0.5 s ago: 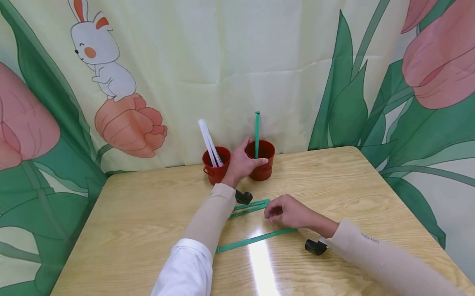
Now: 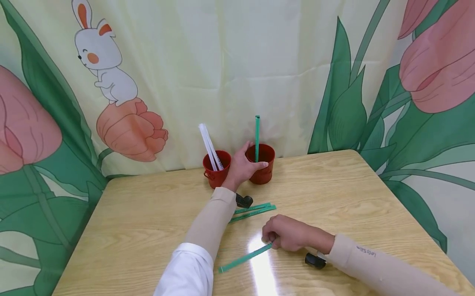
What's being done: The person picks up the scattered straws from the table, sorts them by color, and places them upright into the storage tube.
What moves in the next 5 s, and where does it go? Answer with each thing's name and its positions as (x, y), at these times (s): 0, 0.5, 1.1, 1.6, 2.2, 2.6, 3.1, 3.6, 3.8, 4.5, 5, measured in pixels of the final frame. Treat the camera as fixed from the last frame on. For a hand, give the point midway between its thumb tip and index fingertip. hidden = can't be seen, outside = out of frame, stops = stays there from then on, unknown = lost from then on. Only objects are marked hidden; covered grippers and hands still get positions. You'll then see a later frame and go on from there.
green wrapped straw: (255, 253) (259, 260) (274, 199) (281, 135) (271, 114) (269, 115) (266, 124) (264, 130) (261, 140) stops
right hand: (273, 247) (282, 250) (288, 213) (282, 159) (271, 135) (269, 133) (267, 139) (266, 146) (268, 145) (265, 175) (258, 216)

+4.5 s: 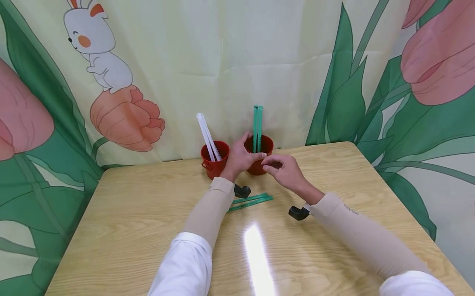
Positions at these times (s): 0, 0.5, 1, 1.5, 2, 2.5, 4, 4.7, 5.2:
green wrapped straw: (247, 205) (245, 207) (244, 217) (254, 219) (267, 170) (277, 132) (268, 120) (274, 134) (275, 135)
right hand: (264, 167) (256, 207) (264, 214) (276, 211) (276, 187) (275, 159) (268, 141) (270, 145) (264, 168)

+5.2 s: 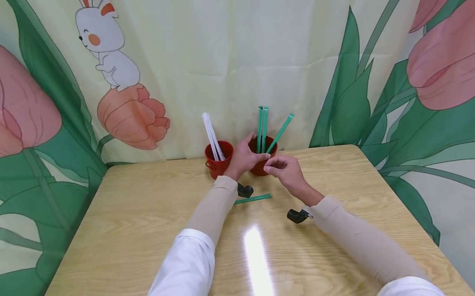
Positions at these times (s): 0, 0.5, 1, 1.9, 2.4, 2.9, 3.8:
green wrapped straw: (250, 199) (250, 199) (244, 205) (252, 226) (261, 194) (279, 132) (286, 125)
right hand: (267, 168) (254, 195) (253, 205) (275, 219) (278, 200) (277, 156) (276, 143)

